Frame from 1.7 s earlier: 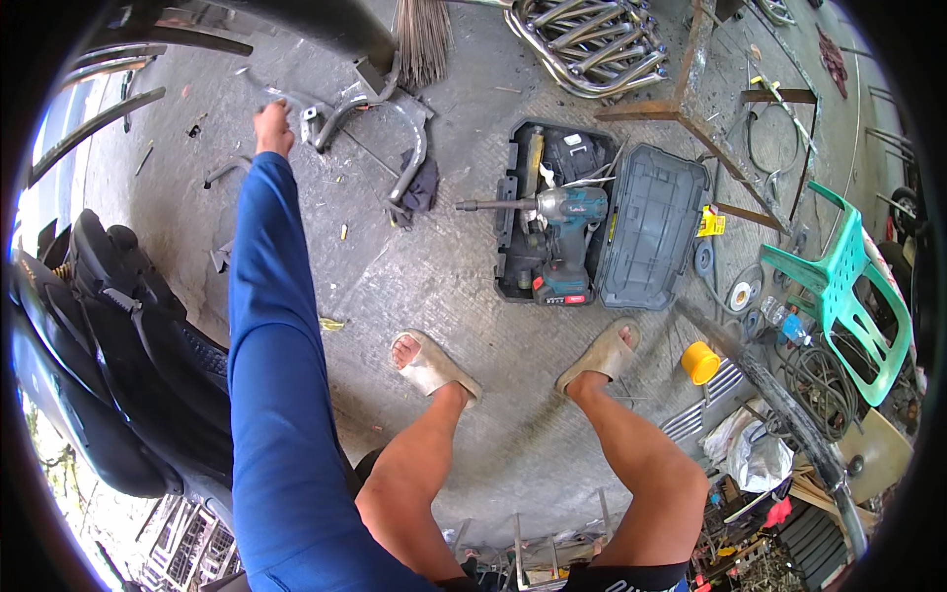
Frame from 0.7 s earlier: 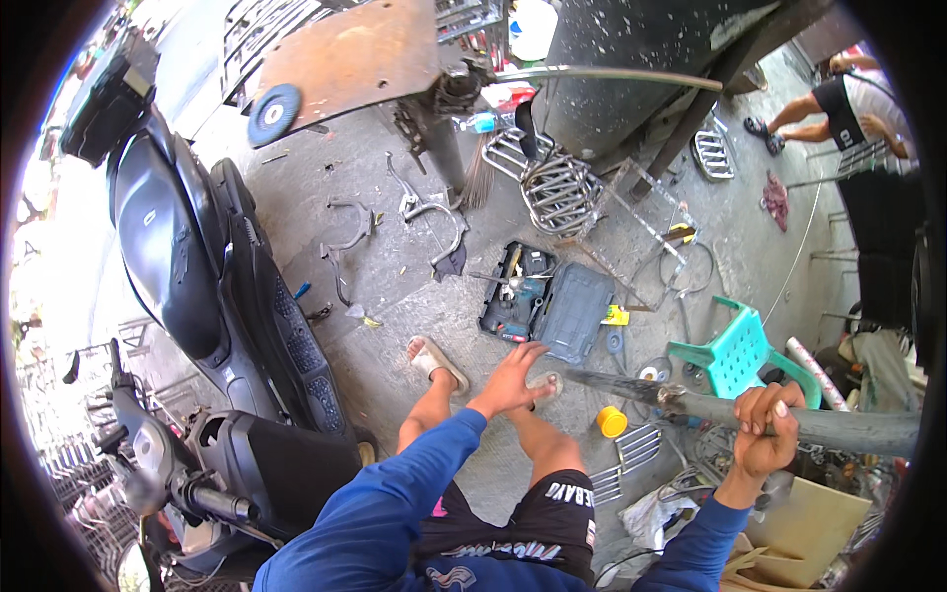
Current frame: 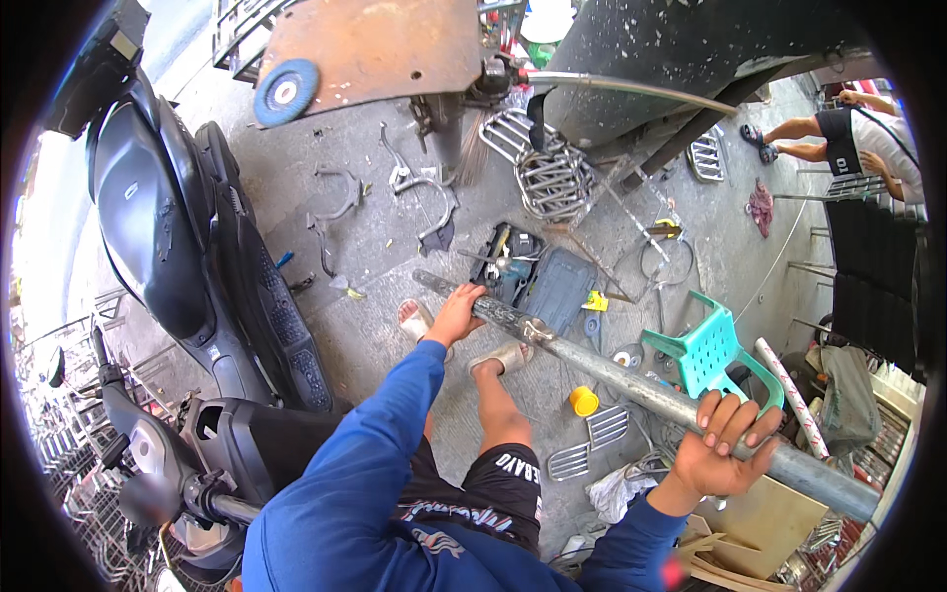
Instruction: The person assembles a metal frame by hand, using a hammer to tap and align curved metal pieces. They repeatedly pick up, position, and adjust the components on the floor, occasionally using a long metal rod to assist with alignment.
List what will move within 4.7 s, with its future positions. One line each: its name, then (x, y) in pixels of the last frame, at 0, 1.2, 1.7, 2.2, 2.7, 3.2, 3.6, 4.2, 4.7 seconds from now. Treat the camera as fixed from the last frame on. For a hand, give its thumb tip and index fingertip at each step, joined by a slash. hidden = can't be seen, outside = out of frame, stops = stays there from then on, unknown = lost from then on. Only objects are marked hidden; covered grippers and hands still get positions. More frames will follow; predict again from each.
long steel pipe with welded joint: (550, 340) hidden (565, 388) (566, 379) (561, 388) (591, 379) (626, 389) (585, 383) (584, 346)
grey U-shaped motorcycle centre stand with lever arm: (414, 182) (367, 233) (363, 244) (438, 214) (465, 172) stops
left hand: (483, 322)/(490, 294) (366, 267)/(349, 256) (420, 237)/(416, 244) (471, 263)/(466, 264) (517, 197)/(507, 195) (534, 373)/(561, 356) (602, 363)/(621, 361) (584, 370)/(596, 375) (569, 329)/(586, 333)

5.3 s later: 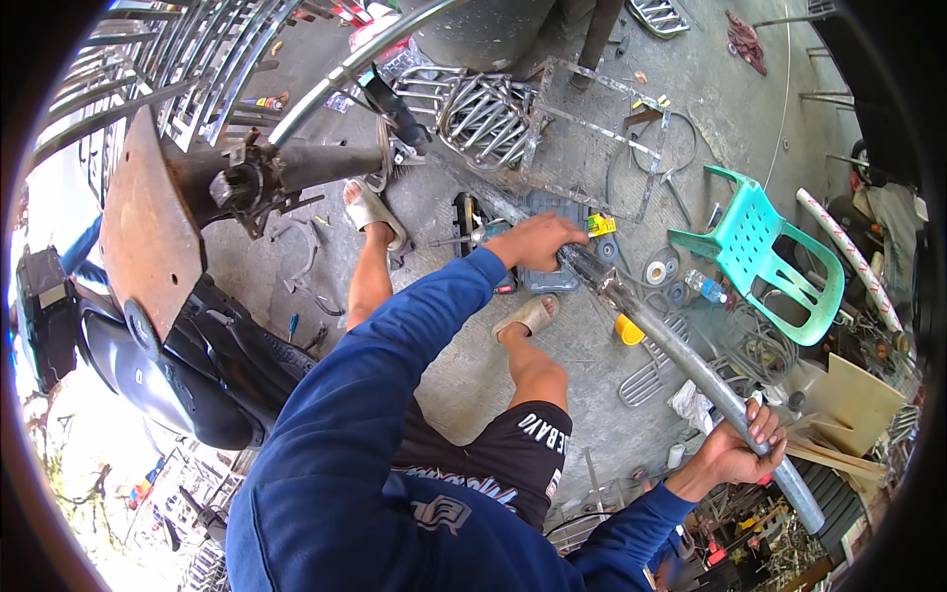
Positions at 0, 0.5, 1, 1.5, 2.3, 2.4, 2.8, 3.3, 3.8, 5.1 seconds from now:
long steel pipe with welded joint: (599, 275) (598, 266) (597, 249) (589, 235) (552, 222) (541, 218) (582, 246) (619, 274) (604, 267) (558, 332)
left hand: (553, 263)/(582, 245) (555, 258)/(585, 242) (554, 238)/(590, 221) (547, 231)/(585, 213) (510, 222)/(548, 199) (505, 221)/(542, 197) (534, 233)/(570, 214) (563, 251)/(597, 236) (548, 245)/(582, 225) (535, 323)/(559, 314)
right hand: (786, 441)/(767, 449) (801, 440)/(783, 452) (835, 421)/(812, 444) (858, 427)/(831, 456) unknown

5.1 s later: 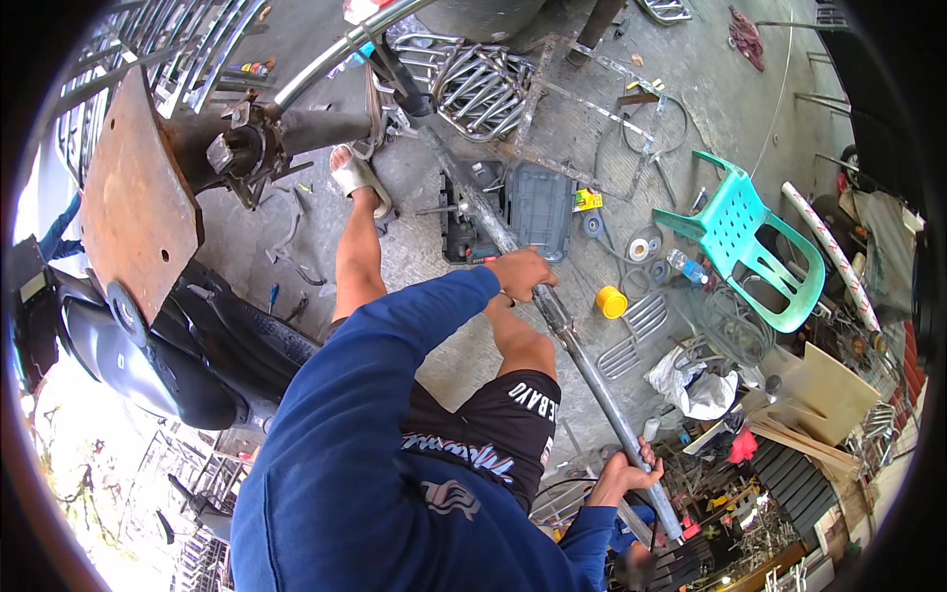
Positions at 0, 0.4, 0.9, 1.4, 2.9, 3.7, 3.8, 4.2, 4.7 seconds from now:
long steel pipe with welded joint: (547, 303) (547, 302) (552, 299) (585, 250) (526, 189) (650, 298) (661, 319) (667, 375) (658, 357)
left hand: (524, 294)/(548, 286) (536, 299)/(549, 295) (538, 293)/(555, 289) (549, 239)/(575, 226) (504, 200)/(521, 157) (590, 270)/(615, 245) (608, 290)/(633, 267) (626, 356)/(653, 327) (453, 199)/(446, 206)
right hand: (663, 459)/(650, 465) (648, 431)/(637, 432) (657, 423)/(646, 424) (769, 429)/(755, 432) unknown

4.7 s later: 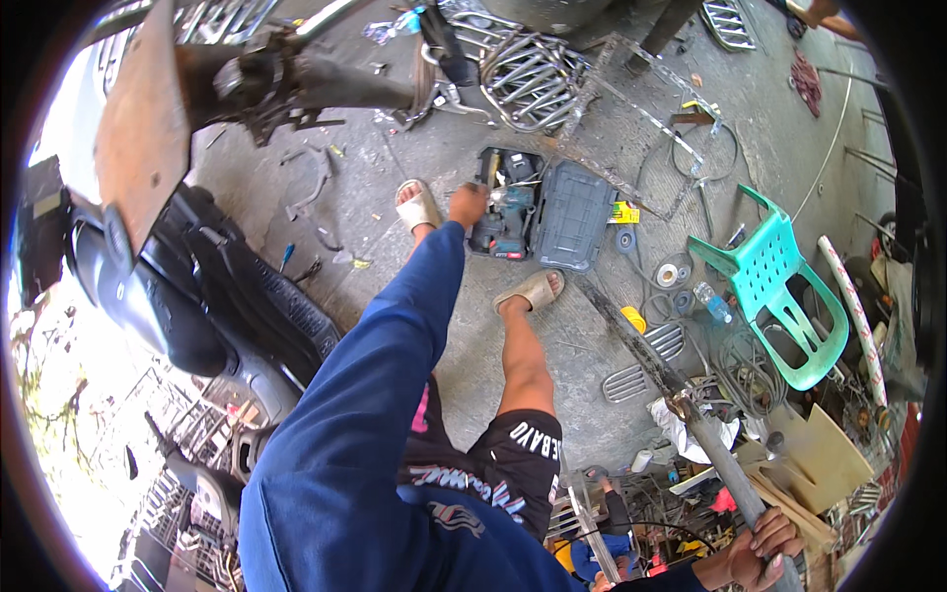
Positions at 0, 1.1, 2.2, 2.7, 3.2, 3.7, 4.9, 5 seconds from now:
long steel pipe with welded joint: (673, 392) (681, 371) (536, 185) (665, 332) (792, 526) (831, 544) hidden hidden
grey U-shaped motorcycle centre stand with lever arm: (435, 101) (435, 125) (373, 152) (364, 246) (427, 373) (462, 380) (694, 401) (716, 413)
left hand: (486, 185)/(477, 192) (451, 168)/(444, 171) (367, 196)/(360, 199) (348, 238)/(342, 248) (382, 356)/(379, 364) (429, 360)/(417, 354) (640, 441)/(620, 452) (660, 444)/(640, 454)
right hand: (784, 562)/(771, 557) (784, 497)/(776, 492) (469, 142)/(490, 116) (625, 343)/(628, 359) unknown

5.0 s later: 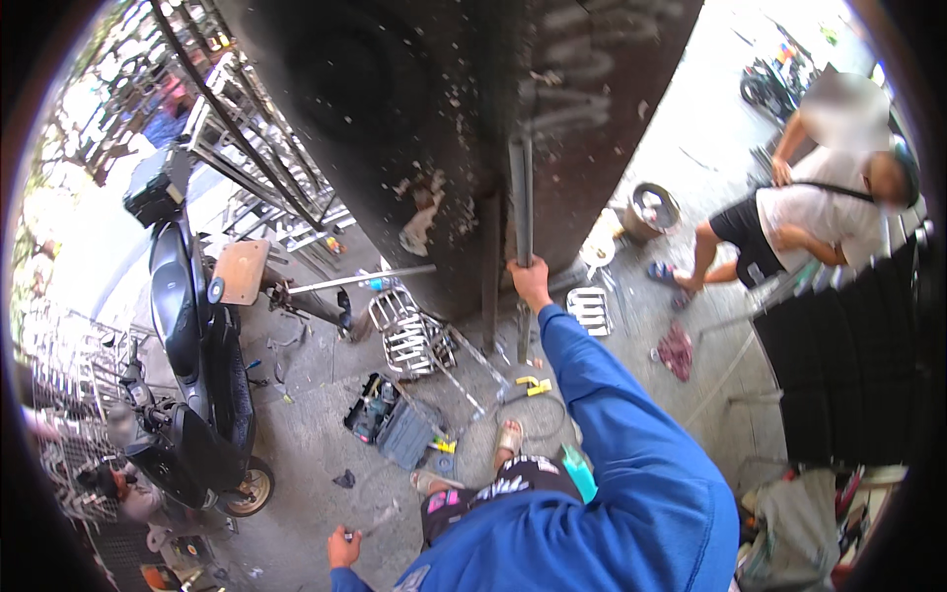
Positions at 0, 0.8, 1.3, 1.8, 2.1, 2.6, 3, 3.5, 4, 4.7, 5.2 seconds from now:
long steel pipe with welded joint: (524, 252) (510, 283) stops
grey U-shaped motorcycle centre stand with lever arm: (385, 517) (395, 524) (389, 447) (435, 417) (438, 417) (459, 445) (490, 453) (457, 428) (455, 414) (462, 422) (476, 438)
left hand: (360, 535)/(348, 536) (377, 538)/(365, 543) (371, 467)/(360, 462) (417, 427)/(404, 425) (403, 442)/(394, 447) (388, 492)/(400, 494) (455, 525)/(458, 526) (376, 459)/(385, 466) (384, 451)/(392, 458) (411, 472)/(414, 467) (482, 518)/(465, 505)
right hand: (512, 261)/(514, 262) (575, 471)/(581, 459) outside (587, 394)/(599, 395) (474, 360)/(482, 371) (498, 375)/(499, 388) (533, 379)/(528, 382) (497, 383)/(488, 385) (486, 362)/(477, 368) (474, 367)/(479, 367) (475, 370)/(476, 374)

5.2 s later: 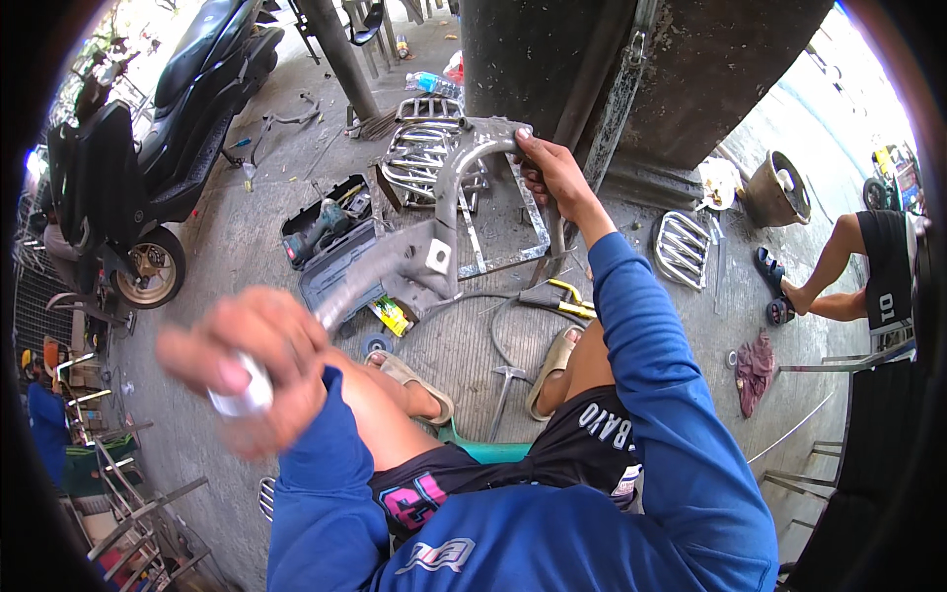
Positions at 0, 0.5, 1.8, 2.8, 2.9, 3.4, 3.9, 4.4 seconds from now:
grey U-shaped motorcycle centre stand with lever arm: (445, 215) (518, 267) (421, 215) (361, 191) (352, 192) (357, 259) (366, 236) (417, 290)
left hand: (253, 475)/(233, 375) (600, 536)/(589, 529) (183, 214)/(215, 224) (153, 259)/(177, 263) (151, 265)/(177, 266) (191, 217)/(219, 237) (225, 210)/(230, 226) (170, 245)/(234, 270)
right hand: (521, 133)/(514, 159) (604, 114)/(561, 138) (550, 167)/(542, 174) (577, 225)/(555, 239) (571, 232)/(550, 244) (539, 243)/(525, 258) (499, 351)/(513, 343) (511, 312)/(512, 335)

